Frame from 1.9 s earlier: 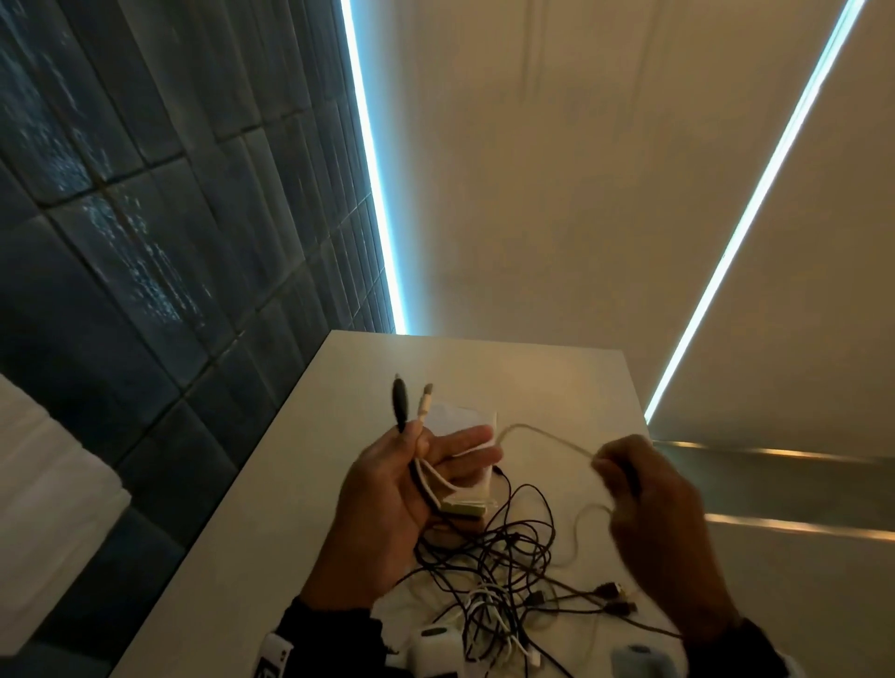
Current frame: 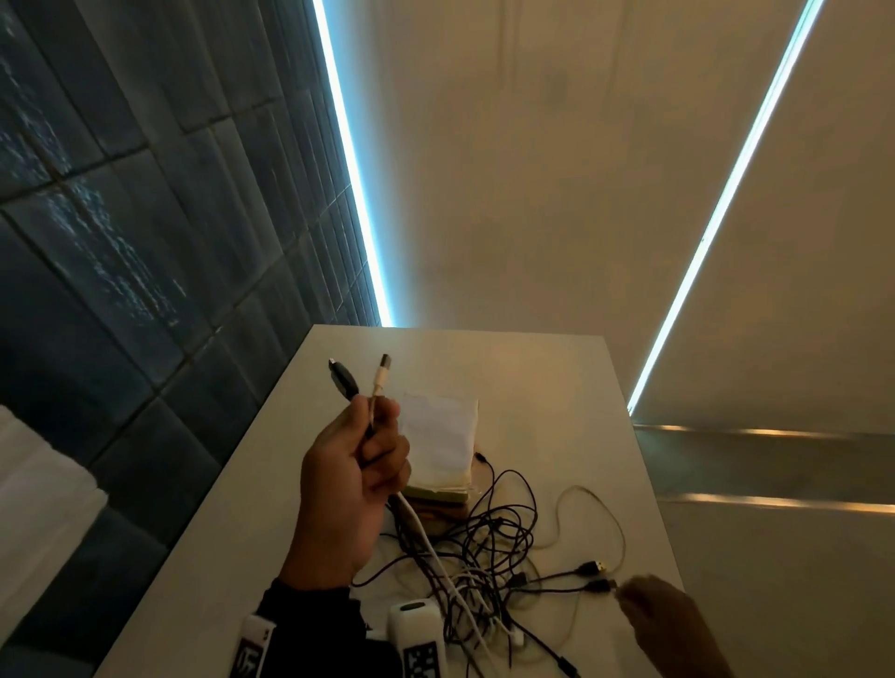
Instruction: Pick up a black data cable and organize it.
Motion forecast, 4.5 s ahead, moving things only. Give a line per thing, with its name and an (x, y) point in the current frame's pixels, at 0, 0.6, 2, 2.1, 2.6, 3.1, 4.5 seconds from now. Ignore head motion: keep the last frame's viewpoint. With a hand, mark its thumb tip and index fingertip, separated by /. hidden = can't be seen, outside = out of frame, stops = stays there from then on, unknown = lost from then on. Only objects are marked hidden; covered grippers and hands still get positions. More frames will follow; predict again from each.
bunch of white and black data cables: (407, 514) (397, 525) (410, 523) (403, 524) (374, 526) (383, 505) (372, 510)
thin black USB cable: (524, 573) (528, 558) (420, 508) (420, 510) (416, 529) (386, 451) (380, 434)
left hand: (361, 397)/(396, 412) (369, 417)/(392, 438) (367, 411)/(397, 451) (361, 411)/(393, 449) (338, 415)/(365, 454) (365, 414)/(382, 454) (344, 420)/(367, 447)
right hand: (628, 602)/(617, 604) (566, 548)/(578, 552) (437, 504)/(444, 535) (439, 512)/(443, 543) (450, 538)/(453, 565) (418, 464)/(417, 481) (421, 460)/(418, 477)

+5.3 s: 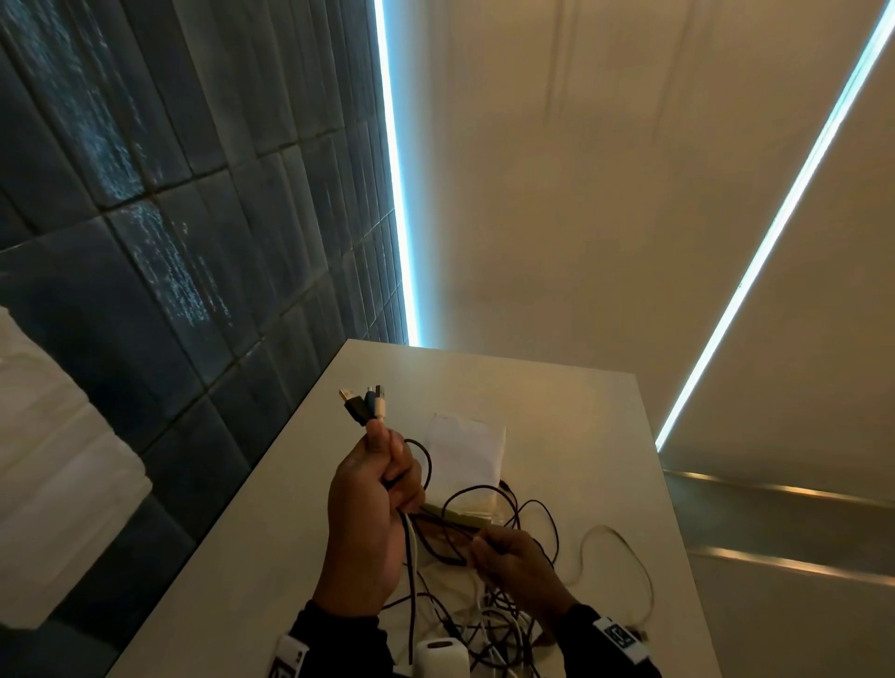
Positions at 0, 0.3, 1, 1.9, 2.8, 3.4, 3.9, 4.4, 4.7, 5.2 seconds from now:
bunch of white and black data cables: (408, 531) (399, 529) (432, 527) (391, 533) (417, 525) (390, 528) (427, 531) (409, 535) (384, 534) (409, 542)
thin black USB cable: (447, 520) (445, 522) (457, 459) (443, 526) (443, 483) (424, 479) (453, 466) (437, 476) (409, 474) (456, 470)
left hand: (376, 421)/(395, 459) (370, 418)/(387, 456) (403, 421)/(428, 463) (356, 414)/(377, 460) (375, 411)/(394, 453) (356, 417)/(377, 459) (417, 437)/(440, 470) (379, 419)/(394, 465) (338, 414)/(360, 458) (391, 444)/(409, 476)
right hand: (473, 542)/(475, 566) (480, 547)/(484, 571) (461, 504)/(458, 525) (487, 553)/(485, 580) (475, 531)/(473, 559) (483, 564)/(482, 588) (468, 493)/(470, 504) (469, 537)/(471, 568) (483, 560)/(484, 590) (481, 483)/(486, 497)

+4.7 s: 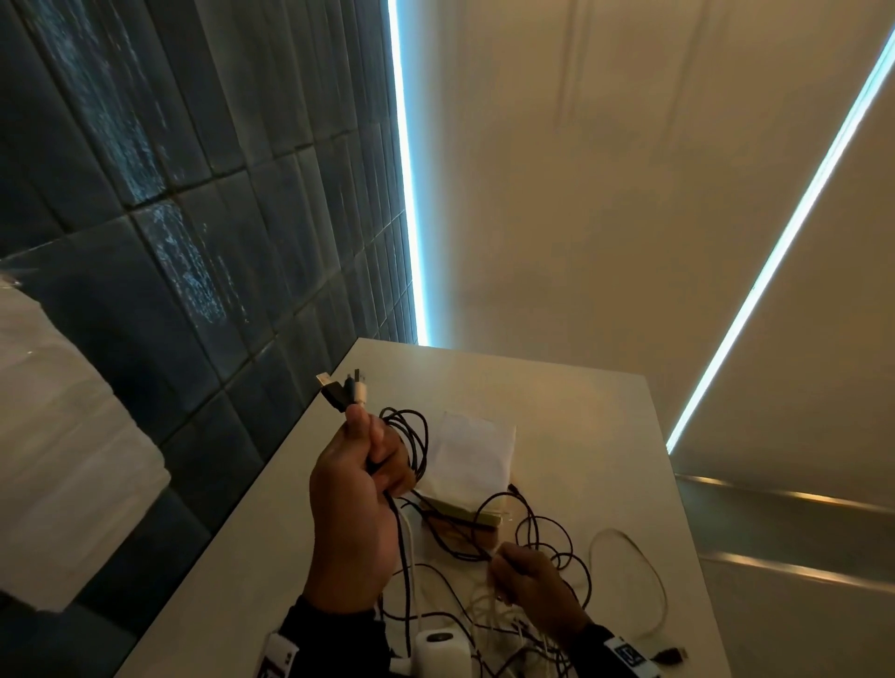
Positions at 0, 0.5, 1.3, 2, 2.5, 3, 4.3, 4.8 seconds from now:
bunch of white and black data cables: (400, 524) (423, 534) (419, 522) (431, 530) (446, 520) (408, 508) (398, 523) hidden
thin black USB cable: (422, 468) (469, 465) (445, 469) (469, 454) (469, 470) (430, 461) (485, 495) hidden
left hand: (355, 407)/(377, 450) (405, 438)/(422, 469) (386, 416)/(404, 456) (420, 438)/(438, 469) (424, 423)/(442, 459) (370, 404)/(393, 438) (387, 421)/(410, 452) unknown
right hand: (493, 557)/(494, 585) (493, 478)/(497, 493) (486, 536)/(483, 560) (496, 480)/(491, 486) (481, 505)/(476, 526) (504, 536)/(504, 559) (614, 549)/(614, 582) unknown

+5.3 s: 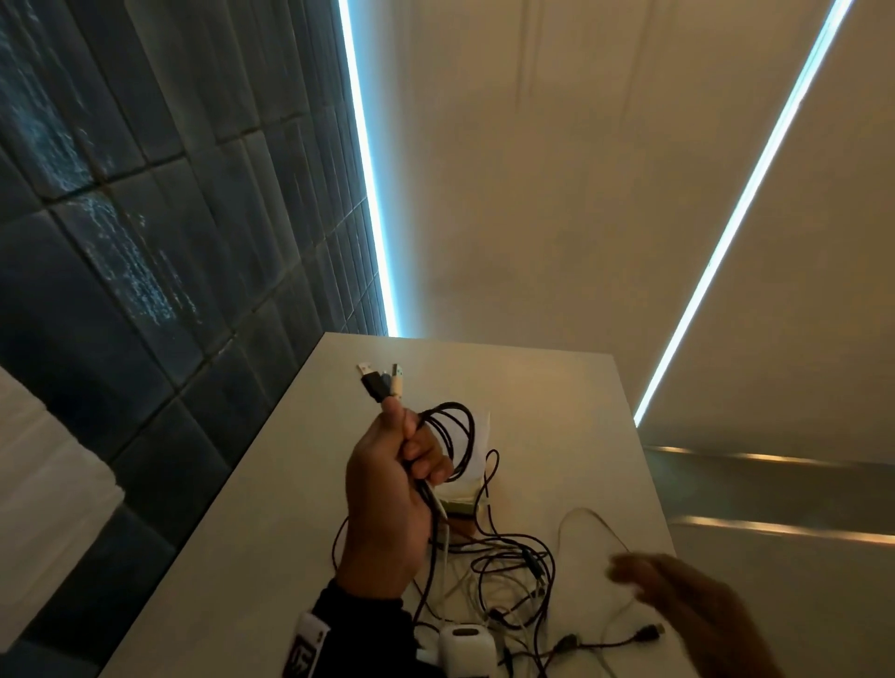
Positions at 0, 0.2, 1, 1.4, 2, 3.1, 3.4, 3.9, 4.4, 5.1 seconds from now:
bunch of white and black data cables: hidden hidden (393, 529) (446, 526) (393, 523) (409, 511) (469, 506) (392, 493) (445, 501) (468, 512)
thin black USB cable: hidden hidden (506, 509) (475, 452) (542, 468) (503, 492) (464, 492) (385, 489) (441, 506) (464, 519)
black USB cable: (622, 643) (622, 643) (622, 643) (622, 643) (622, 643) (622, 643) (622, 643) (622, 643) (622, 643) (569, 506)

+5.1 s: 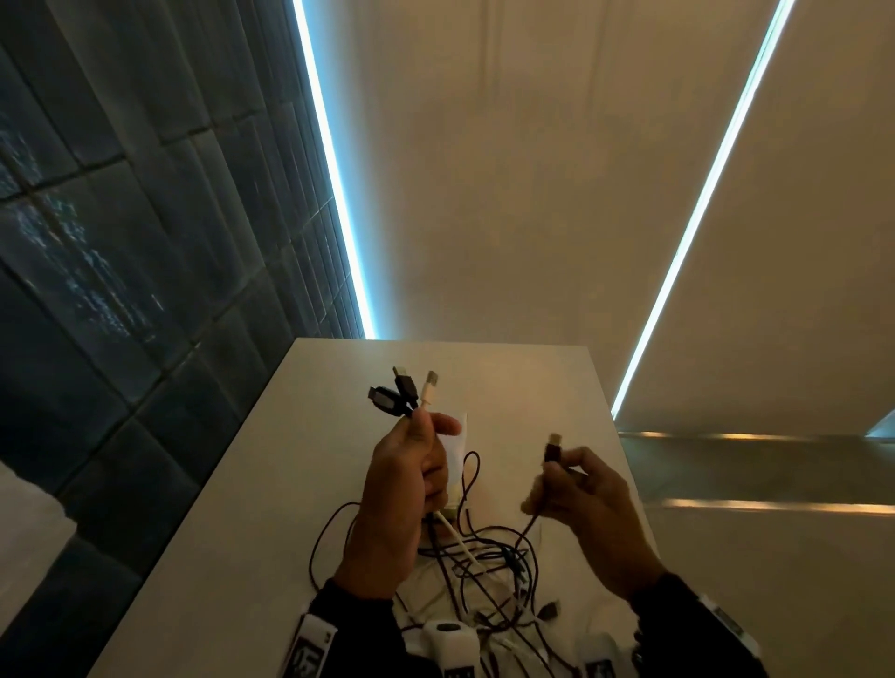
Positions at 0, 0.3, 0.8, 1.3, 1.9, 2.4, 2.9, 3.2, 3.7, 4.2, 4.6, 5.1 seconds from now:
bunch of white and black data cables: (438, 524) (430, 541) (419, 548) (381, 532) (340, 553) (378, 519) (350, 540) (319, 536) (340, 542) (355, 525) (328, 529) (326, 534)
thin black USB cable: (434, 531) (413, 402) (387, 400) (318, 400) (275, 431) (265, 423) (254, 415) (247, 410) (301, 434) (291, 433) (283, 432) (273, 430)
black USB cable: (533, 517) (451, 486) (419, 486) (401, 519) (383, 479) (402, 467) (376, 486) (351, 513) (360, 469) (377, 471) (353, 467) (367, 460)
left hand: (423, 413)/(457, 431) (436, 433)/(454, 434) (392, 421)/(424, 467) (345, 422)/(371, 445) (297, 432)/(319, 468) (340, 425)/(359, 454) (305, 431)/(325, 459) (272, 423)/(295, 449) (322, 437)/(342, 461) (311, 424)/(331, 452) (269, 422)/(287, 448) (295, 436)/(315, 460)
right hand: (550, 472)/(545, 475) (452, 471)/(454, 470) (431, 476)/(429, 496) (425, 520)/(434, 547) (426, 481)/(425, 499) (409, 502)/(407, 518) (412, 536)/(417, 561) (426, 541)/(422, 570) (393, 468)/(391, 480) (408, 511)/(413, 541) (414, 532)/(419, 561) (415, 477)/(419, 492)

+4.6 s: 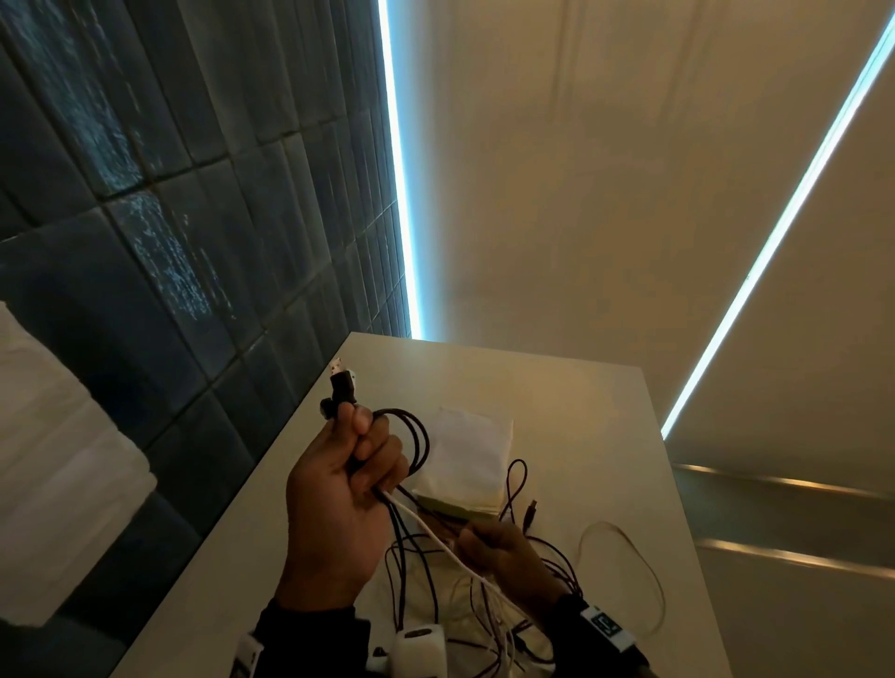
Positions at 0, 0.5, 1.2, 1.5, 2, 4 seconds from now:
bunch of white and black data cables: (394, 513) (387, 518) (413, 510) (388, 506) (376, 512) (480, 519)
thin black USB cable: (355, 417) (347, 415) (374, 400) (345, 397) (344, 416) hidden
black USB cable: (421, 459) (436, 453) (441, 464) (418, 462) (436, 476) (508, 474)
left hand: (347, 407)/(365, 433) (365, 423)/(383, 448) (387, 413)/(399, 446) (356, 407)/(372, 439) (363, 423)/(379, 450) (458, 422)/(466, 450)
right hand: (459, 531)/(463, 561) (468, 477)/(470, 492) (469, 507)/(471, 537) (464, 520)/(465, 552) (482, 488)/(481, 503) (670, 544)/(668, 554)

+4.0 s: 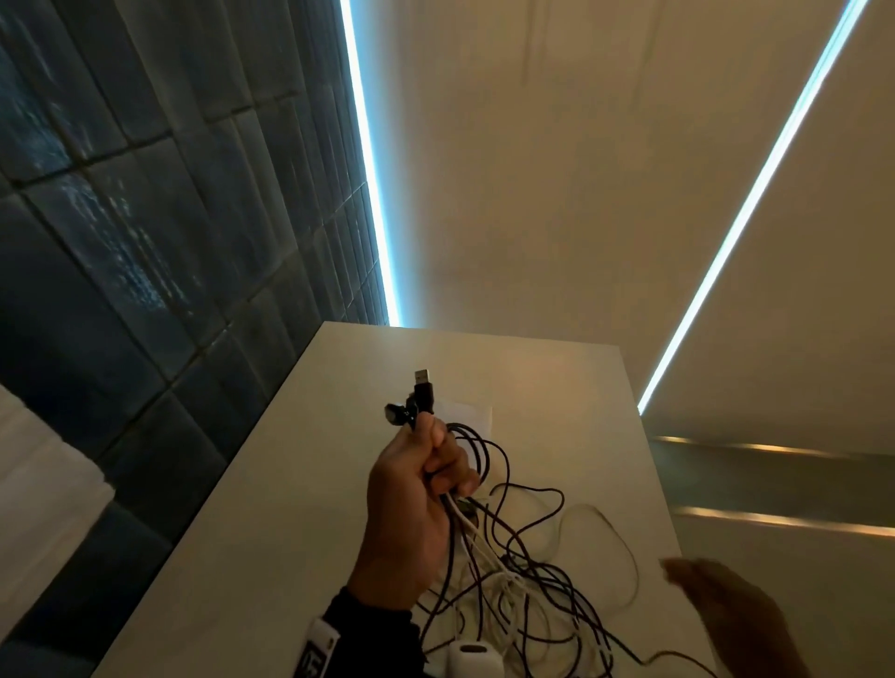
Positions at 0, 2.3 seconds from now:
bunch of white and black data cables: (454, 517) (402, 530)
black USB cable: (482, 468) (443, 555)
left hand: (429, 417)/(438, 446) (358, 397)/(371, 434)
right hand: (649, 528)/(647, 539) (613, 642)/(607, 615)

